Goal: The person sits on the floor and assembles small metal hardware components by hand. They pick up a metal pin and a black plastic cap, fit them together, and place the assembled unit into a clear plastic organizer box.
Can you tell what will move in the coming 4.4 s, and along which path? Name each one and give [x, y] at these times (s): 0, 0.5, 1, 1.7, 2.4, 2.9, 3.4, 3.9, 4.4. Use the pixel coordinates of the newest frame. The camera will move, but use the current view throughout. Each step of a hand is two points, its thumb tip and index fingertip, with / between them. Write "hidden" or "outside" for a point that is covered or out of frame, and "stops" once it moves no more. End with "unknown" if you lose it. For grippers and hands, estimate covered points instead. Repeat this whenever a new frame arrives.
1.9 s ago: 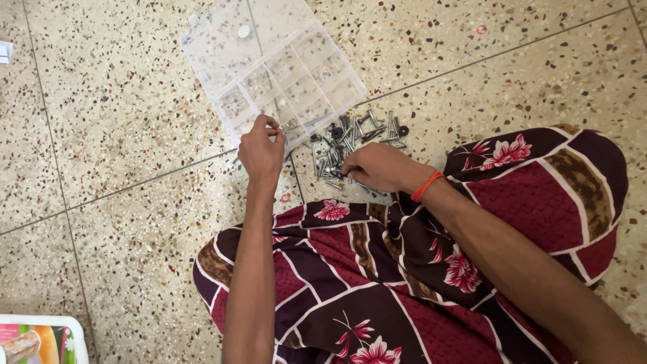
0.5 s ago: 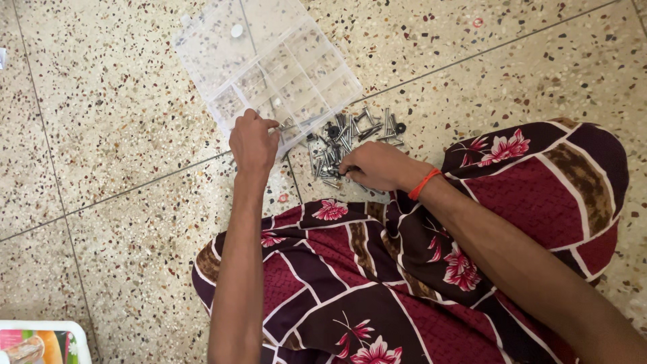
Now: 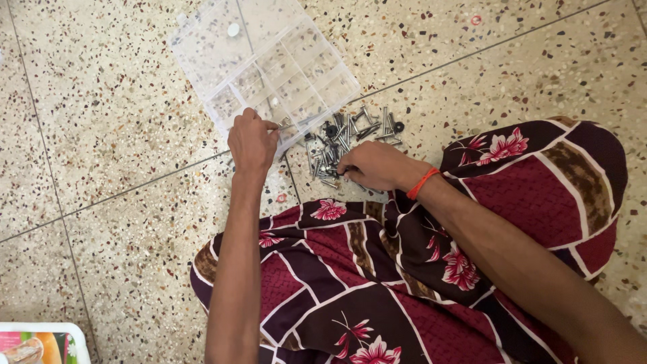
small metal fastener: hidden hidden [341, 174] [324, 170] [316, 163] [266, 134] stops
left hand: [277, 136]/[275, 127] [281, 142]/[280, 136] [279, 139]/[277, 140] [324, 171]/[328, 174] [315, 165]/[317, 165] [265, 136]/[263, 136] stops
right hand: [350, 175]/[343, 171] [351, 175]/[343, 171] [351, 176]/[343, 171] [334, 175]/[325, 167] [337, 172]/[329, 159] [335, 167]/[331, 159] stops

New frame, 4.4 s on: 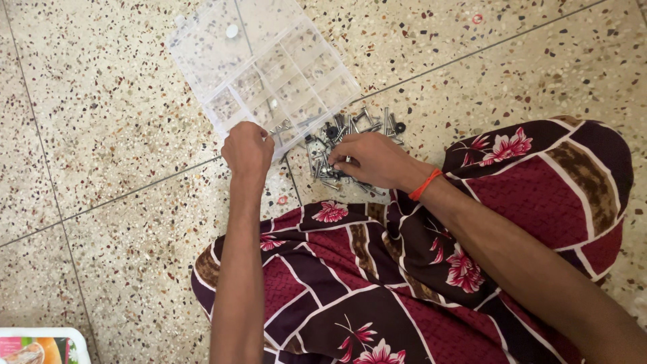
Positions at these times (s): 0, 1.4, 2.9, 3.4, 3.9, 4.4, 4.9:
pile of metal pins and screws: [348, 139] [348, 139] [351, 150] [352, 153] [350, 153] [345, 149] [343, 150]
left hand: [267, 140]/[263, 136] [340, 200]/[326, 172] [340, 199]/[325, 166] [332, 191]/[326, 180] [323, 192]/[322, 174] [332, 194]/[316, 163] [325, 191]/[321, 166]
right hand: [339, 168]/[333, 164] [374, 167]/[375, 151] [390, 155]/[391, 138] [409, 144]/[399, 140] [394, 146]/[385, 139] [358, 172]/[348, 159] [356, 187]/[339, 170]

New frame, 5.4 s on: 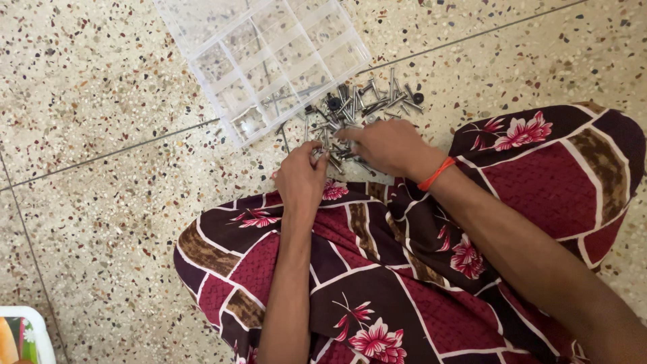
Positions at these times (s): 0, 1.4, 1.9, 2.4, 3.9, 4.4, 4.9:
small metal pin: [319, 153] [333, 141] [337, 144] [334, 144] stops
left hand: [325, 156]/[319, 147] [336, 141]/[337, 142] [336, 143]/[339, 144] [332, 142]/[334, 134] [332, 142]/[328, 135] stops
right hand: [354, 152]/[340, 136] [344, 146]/[335, 130] [345, 146]/[341, 138] [345, 151]/[340, 139] [342, 138]/[345, 133] [341, 142]/[342, 132] [344, 144]/[342, 134]

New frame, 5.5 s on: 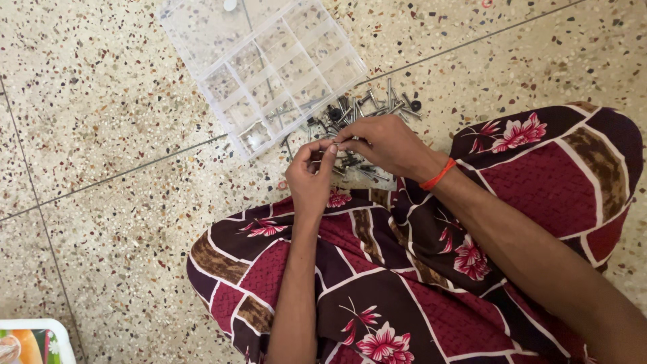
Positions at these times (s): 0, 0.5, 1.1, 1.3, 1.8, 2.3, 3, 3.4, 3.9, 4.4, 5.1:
pile of metal pins and screws: [350, 121] [350, 121] [350, 121] [350, 121] [350, 121] [350, 121] [350, 121] [350, 121] [350, 121] [350, 121] [353, 150]
small metal pin: [336, 145] [336, 145] [318, 144] [306, 142] [279, 121] [282, 115] [283, 113] [284, 111] hidden hidden hidden
left hand: [333, 148]/[331, 141] [333, 149]/[333, 146] [317, 146]/[316, 142] [304, 144]/[302, 141] [276, 124]/[274, 122] [279, 120]/[277, 116] [281, 119]/[278, 114] [279, 119]/[279, 111] [312, 171]/[307, 163] [342, 199]/[324, 165] [313, 179]/[293, 153]
right hand: [343, 149]/[341, 140] [347, 152]/[342, 142] [348, 148]/[342, 140] [348, 146]/[342, 139] [352, 149]/[345, 143] [353, 147]/[346, 142] [352, 146]/[345, 141] [352, 147]/[347, 142] [406, 139]/[411, 131] [395, 172]/[402, 157] [391, 148]/[380, 118]

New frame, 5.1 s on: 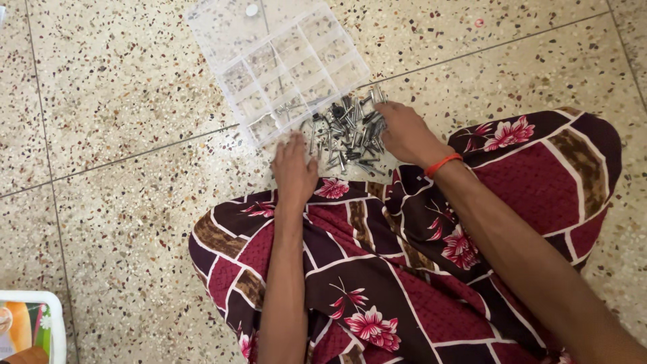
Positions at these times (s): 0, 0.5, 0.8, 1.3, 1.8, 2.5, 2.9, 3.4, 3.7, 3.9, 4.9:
black plastic cap: [339, 111] [339, 111] [339, 111] [339, 111] [339, 111] [339, 118] [338, 136] [342, 141] [345, 143] [345, 144] [360, 140]
left hand: [314, 159]/[298, 134] [330, 167]/[321, 144] [333, 172]/[327, 151] [334, 165]/[334, 144] [342, 161]/[344, 140] [345, 116]/[340, 104] [344, 140]/[339, 124] [340, 142]/[337, 131] [340, 141]/[338, 132] [341, 141]/[338, 132] [352, 140]/[345, 122]
right hand: [386, 132]/[378, 105] [391, 126]/[394, 110] [382, 148]/[383, 131] [371, 159]/[363, 148] [366, 154]/[359, 141] [368, 143]/[365, 133] [352, 132]/[342, 118] [353, 139]/[341, 123] [356, 143]/[345, 125] [357, 145]/[347, 126] [367, 128]/[351, 126]

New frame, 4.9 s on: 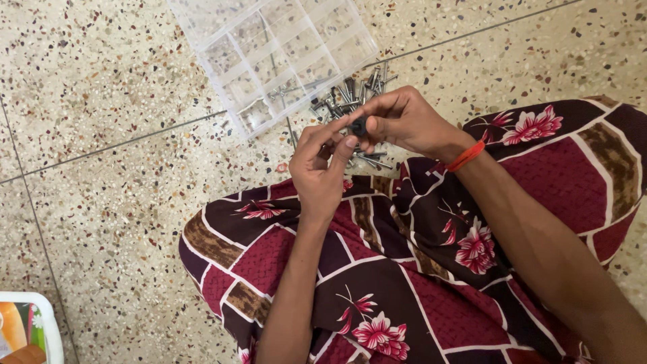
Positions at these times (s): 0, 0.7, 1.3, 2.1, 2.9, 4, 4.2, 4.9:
black plastic cap: [360, 126] [353, 132] [354, 130] [347, 131] [350, 132] [350, 139] stops
left hand: [352, 140]/[344, 118] [354, 146]/[342, 121] [346, 140]/[345, 122] [333, 136]/[331, 124] [343, 138]/[336, 124] [338, 147]/[335, 137] stops
right hand: [370, 123]/[351, 119] [363, 140]/[359, 123] [364, 137]/[357, 120] [360, 138]/[354, 124] [356, 143]/[348, 124] [360, 147]/[350, 132] [360, 148]/[350, 133] [359, 143]/[348, 128]

